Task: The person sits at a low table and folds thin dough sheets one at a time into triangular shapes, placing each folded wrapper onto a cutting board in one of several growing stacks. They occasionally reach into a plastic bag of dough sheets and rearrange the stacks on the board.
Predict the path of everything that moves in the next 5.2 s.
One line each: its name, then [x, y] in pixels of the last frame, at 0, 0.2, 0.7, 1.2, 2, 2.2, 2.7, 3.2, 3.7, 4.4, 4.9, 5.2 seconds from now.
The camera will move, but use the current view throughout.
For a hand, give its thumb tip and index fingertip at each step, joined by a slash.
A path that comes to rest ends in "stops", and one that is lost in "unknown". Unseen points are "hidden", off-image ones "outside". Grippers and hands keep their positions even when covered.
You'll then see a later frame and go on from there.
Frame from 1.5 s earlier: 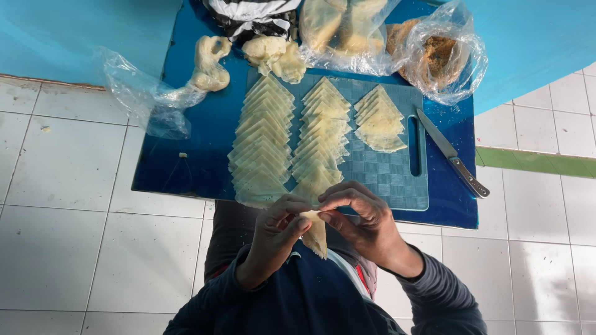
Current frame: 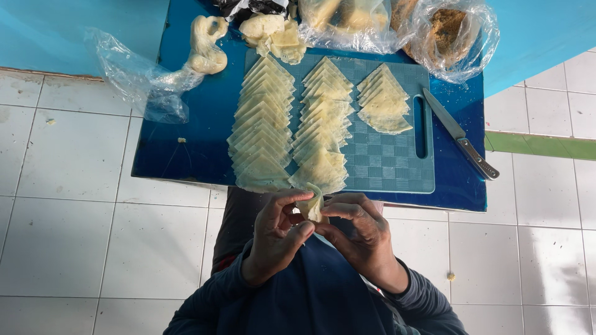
bunch of thin dough sheets: [312, 204] [314, 208] [305, 208] [279, 192] [269, 185] [277, 177] [288, 167] [288, 180] [274, 179] [270, 178] [272, 176] [284, 173]
thin triangular dough sheet: hidden hidden [341, 193] [396, 63] [349, 86] [350, 90] [350, 90] [350, 90] [350, 90] hidden hidden hidden
thin triangular dough sheet: hidden hidden hidden hidden hidden hidden hidden [300, 169] [347, 124] [350, 87] [344, 85] [340, 88]
left hand: [310, 224]/[307, 195] [311, 221]/[309, 203] [290, 211]/[277, 189] [262, 184]/[252, 163] [254, 180]/[245, 162] [263, 176]/[256, 158] [288, 185]/[280, 157] [288, 186]/[277, 160] [261, 182]/[248, 157] [259, 179]/[248, 156] [264, 175]/[252, 154] [280, 176]/[272, 152]
right hand: [316, 231]/[325, 210] [317, 240]/[326, 218] [354, 193]/[353, 182] [394, 79]/[397, 72] [342, 112]/[337, 93] [329, 125]/[333, 106] [294, 184]/[301, 164] [316, 174]/[311, 171] [375, 125]/[370, 118] [352, 117]/[345, 96] [341, 116]/[337, 98] [304, 182]/[307, 150]

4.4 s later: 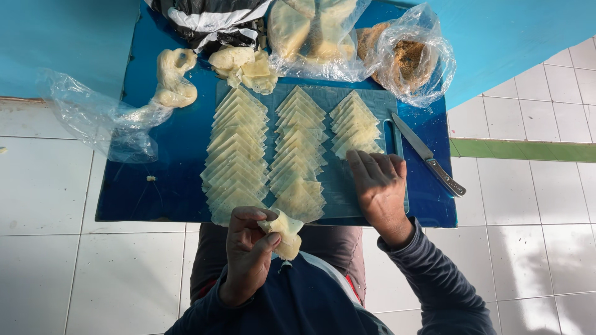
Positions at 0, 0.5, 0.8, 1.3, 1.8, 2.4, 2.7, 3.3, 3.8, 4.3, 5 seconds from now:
bunch of thin dough sheets: [285, 234] [288, 233] [301, 231] [301, 244] [290, 251] [281, 246] [281, 246] [278, 244] [281, 242] [268, 241] [253, 238]
thin triangular dough sheet: hidden hidden hidden hidden [313, 229] [384, 175] [378, 134] [358, 151] [357, 152] [277, 67] [283, 51]
left hand: [274, 236]/[261, 215] [279, 233]/[266, 213] [297, 234]/[287, 211] [299, 240]/[291, 215] [286, 239]/[277, 216] [274, 234]/[263, 214] [274, 235]/[262, 215] [270, 234]/[260, 215] [273, 232]/[263, 214] [262, 233]/[251, 215] [246, 229]/[234, 213]
right hand: [358, 167]/[351, 149] [347, 167]/[343, 151] [324, 241]/[326, 212] [321, 234]/[316, 228] [323, 229]/[313, 222] [394, 167]/[388, 163] [373, 139]/[371, 135] [353, 169]/[348, 152] [334, 174]/[344, 159] [273, 73]/[269, 58] [279, 57]/[279, 47]

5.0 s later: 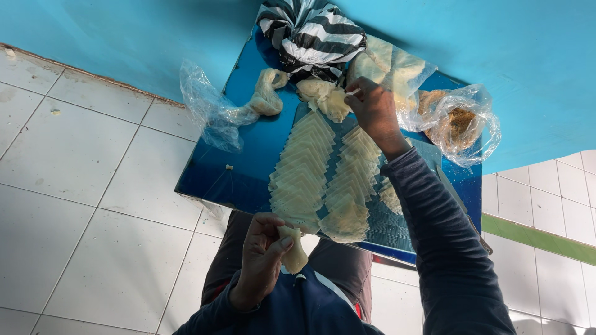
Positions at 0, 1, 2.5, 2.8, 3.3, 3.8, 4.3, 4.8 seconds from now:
bunch of thin dough sheets: [292, 249] [285, 251] [309, 258] [312, 277] [336, 285] [338, 289] [335, 293] [331, 296]
thin triangular dough sheet: [349, 94] [322, 83] [315, 96] stops
thin triangular dough sheet: hidden hidden [344, 232] [361, 259] [382, 280] [385, 280] [437, 254] [417, 227]
left hand: [288, 239]/[280, 222] [280, 241]/[273, 224] [313, 242]/[331, 229] [338, 267]/[339, 258] [356, 283]/[355, 281] [354, 286]/[355, 287] [344, 292]/[349, 290] [339, 295]/[345, 294]
right hand: [348, 98]/[350, 91] [330, 73]/[333, 69] [357, 211]/[355, 200] [360, 259]/[367, 235] [374, 273]/[382, 267] [382, 268]/[391, 261] [417, 252]/[419, 238] [397, 223]/[389, 217]

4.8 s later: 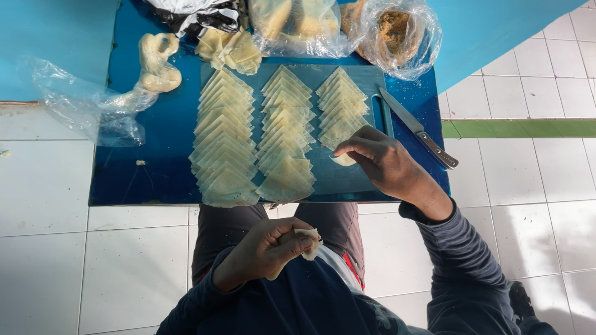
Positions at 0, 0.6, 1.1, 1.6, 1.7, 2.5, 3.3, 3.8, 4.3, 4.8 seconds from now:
bunch of thin dough sheets: [300, 247] [302, 247] [303, 247] [304, 247] [304, 247] [297, 247] [266, 214] [286, 214] [283, 237] [276, 234]
thin triangular dough sheet: [345, 154] [346, 140] [341, 139] [343, 143] stops
thin triangular dough sheet: hidden hidden hidden hidden hidden hidden hidden hidden [312, 218] [371, 125]
left hand: [306, 243]/[316, 241] [305, 245]/[317, 240] [307, 245]/[318, 241] [309, 244]/[319, 241] [309, 244]/[319, 240] [305, 227]/[318, 213] [252, 204]/[253, 184] [295, 224]/[278, 194] [280, 239]/[266, 204] [271, 235]/[259, 203]
right hand: [348, 156]/[339, 152] [355, 130]/[356, 124] [354, 127]/[357, 120] [359, 129]/[365, 123] [369, 128]/[370, 126] [322, 227]/[320, 210] [292, 180]/[281, 164] [298, 246]/[305, 211] [330, 214]/[323, 204] [387, 134]/[389, 125]

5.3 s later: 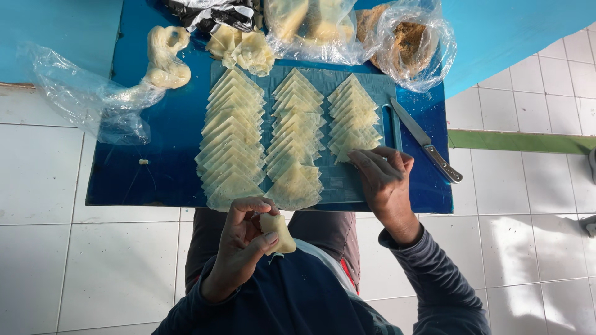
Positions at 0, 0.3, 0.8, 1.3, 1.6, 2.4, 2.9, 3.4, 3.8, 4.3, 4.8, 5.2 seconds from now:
bunch of thin dough sheets: [277, 234] [278, 233] [299, 227] [307, 220] [307, 236] [300, 224] [297, 230] [287, 242] [279, 251] [276, 256] [276, 251] [277, 249]
thin triangular dough sheet: [355, 149] [354, 149] [360, 161] [360, 161] [360, 161] [360, 161] [360, 161] [360, 161] [360, 161] [360, 161] hidden hidden
thin triangular dough sheet: hidden hidden hidden hidden hidden hidden [319, 226] [340, 227] [343, 227] [400, 182] [361, 160] [358, 164]
left hand: [273, 237]/[265, 206] [274, 237]/[266, 206] [294, 233]/[287, 206] [305, 231]/[304, 211] [307, 235]/[299, 212] [307, 240]/[296, 215] [303, 240]/[293, 217] [286, 246]/[273, 222] [277, 257]/[260, 230] [271, 259]/[253, 234] [270, 258]/[255, 232] [274, 255]/[259, 230]
right hand: [355, 166]/[353, 152] [356, 166]/[353, 152] [351, 185]/[353, 166] [313, 243]/[321, 219] [326, 233]/[318, 220] [319, 238]/[313, 236] [319, 238]/[318, 224] [363, 216]/[359, 209] [379, 216]/[375, 208] [422, 181]/[421, 171] [353, 176]/[354, 164] [347, 183]/[347, 170]

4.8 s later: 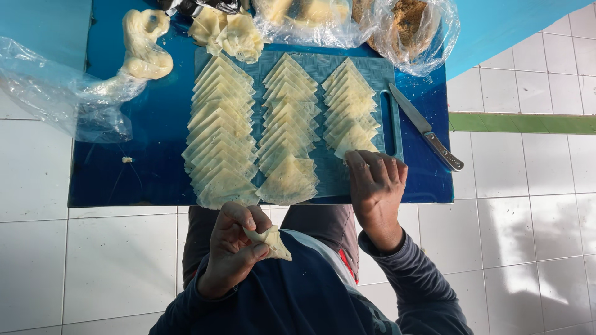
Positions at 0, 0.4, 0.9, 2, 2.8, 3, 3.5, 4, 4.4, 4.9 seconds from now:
bunch of thin dough sheets: [271, 243] [272, 241] [287, 240] [311, 224] hidden hidden hidden hidden hidden hidden
thin triangular dough sheet: hidden hidden hidden hidden [348, 166] [342, 160] [337, 155] [349, 155] stops
small dough scrap: hidden hidden hidden hidden hidden hidden hidden [356, 175] [344, 194] [331, 227]
left hand: [265, 250]/[248, 224] [270, 246]/[252, 222] [274, 238]/[276, 228] [316, 225]/[308, 217] [333, 165]/[330, 159] [328, 156]/[324, 150] [326, 152]/[320, 144] [349, 180]/[344, 162] [340, 201]/[337, 192] [326, 233]/[330, 216]
right hand: [349, 163]/[349, 152] [343, 171]/[342, 158] [306, 245]/[297, 211] [331, 233]/[330, 222] [348, 151]/[351, 146] [338, 141]/[341, 132] [333, 139]/[340, 124] [374, 166]/[375, 151] [353, 200]/[356, 181] [338, 233]/[338, 217]

